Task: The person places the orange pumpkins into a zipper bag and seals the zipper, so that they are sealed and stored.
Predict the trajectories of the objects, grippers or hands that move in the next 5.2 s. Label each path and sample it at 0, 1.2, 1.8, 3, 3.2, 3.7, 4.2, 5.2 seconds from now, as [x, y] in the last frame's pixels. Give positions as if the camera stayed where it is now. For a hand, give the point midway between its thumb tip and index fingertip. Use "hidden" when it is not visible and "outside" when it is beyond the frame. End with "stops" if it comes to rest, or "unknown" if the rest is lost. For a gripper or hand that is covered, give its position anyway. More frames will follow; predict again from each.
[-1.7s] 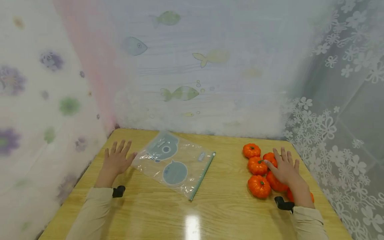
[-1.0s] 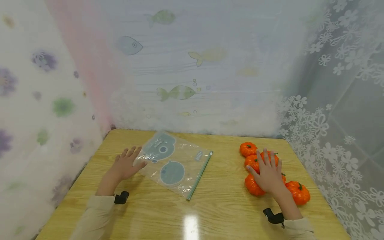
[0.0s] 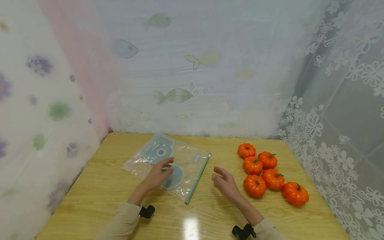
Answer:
clear zipper bag with green seal: [169, 167] [161, 167] [161, 167] [159, 168] [159, 169] [161, 171] [162, 171] [166, 171]
left hand: [172, 163] [192, 173] [193, 172] [190, 167] [190, 166] [191, 165] [190, 166] [185, 164]
right hand: [212, 171] [202, 170] [197, 171] [191, 168] [191, 169] [192, 166] stops

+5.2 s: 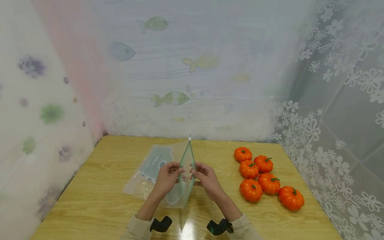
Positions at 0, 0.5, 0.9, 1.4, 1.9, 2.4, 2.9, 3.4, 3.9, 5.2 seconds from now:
clear zipper bag with green seal: [162, 175] [167, 175] [171, 176] [174, 174] [176, 173] [175, 177] [174, 183] stops
left hand: [181, 168] [182, 168] [179, 163] [165, 156] [161, 159] [167, 162] [173, 167] [169, 162] [163, 160] [164, 163]
right hand: [189, 169] [190, 170] [194, 167] [206, 160] [209, 164] [202, 170] [194, 170] [195, 169] [197, 167] [204, 166]

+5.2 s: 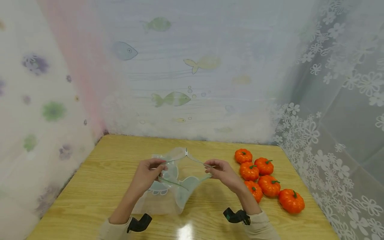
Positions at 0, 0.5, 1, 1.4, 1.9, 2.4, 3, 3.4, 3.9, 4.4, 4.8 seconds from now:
small orange pumpkin: [253, 191] [253, 191] [253, 191] [253, 191] [253, 191] [253, 191] [253, 191] [249, 192] [245, 192] [246, 191] [245, 188]
right hand: [204, 167] [204, 166] [211, 168] [219, 170] [234, 172] [249, 177] [255, 182] [251, 185] [247, 188] stops

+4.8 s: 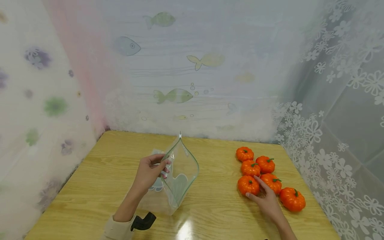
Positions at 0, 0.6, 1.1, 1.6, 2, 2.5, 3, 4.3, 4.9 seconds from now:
small orange pumpkin: [248, 186] [247, 185] [244, 185] [238, 189] [233, 190] [225, 189] [220, 187] [200, 179] [192, 176]
right hand: [248, 183] [247, 183] [245, 183] [240, 187] [235, 189] [228, 189] [225, 188] [206, 180] [197, 179]

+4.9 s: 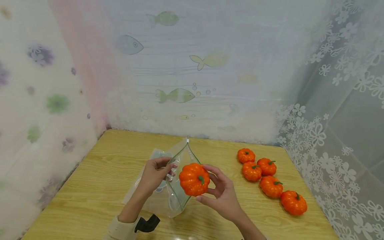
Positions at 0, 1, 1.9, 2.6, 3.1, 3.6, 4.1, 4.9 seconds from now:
small orange pumpkin: [194, 179] [188, 177] [190, 177] [190, 178] [190, 177] [189, 175] [188, 175] [177, 183]
right hand: [198, 180] [189, 177] [189, 177] [188, 177] [187, 175] [186, 174] [185, 173] [191, 170]

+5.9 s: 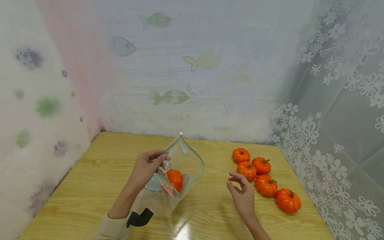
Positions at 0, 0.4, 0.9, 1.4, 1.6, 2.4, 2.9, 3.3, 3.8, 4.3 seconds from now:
clear zipper bag with green seal: [171, 178] [170, 176] [170, 172] [170, 167] [171, 164] [171, 157] [169, 159] stops
small orange pumpkin: [172, 181] [171, 180] [170, 176] [169, 175] [168, 173] [166, 172] [165, 174] stops
small orange pumpkin: [288, 201] [288, 201] [288, 201] [288, 201] [288, 201] [289, 201] [289, 201] [290, 200] [291, 195] [293, 194]
left hand: [165, 154] [163, 152] [162, 146] [161, 141] [161, 138] [159, 132] [158, 134] stops
right hand: [226, 177] [249, 181] [272, 181] [285, 187] [285, 191] [288, 195] [289, 197] [290, 197] [290, 192] [295, 191]

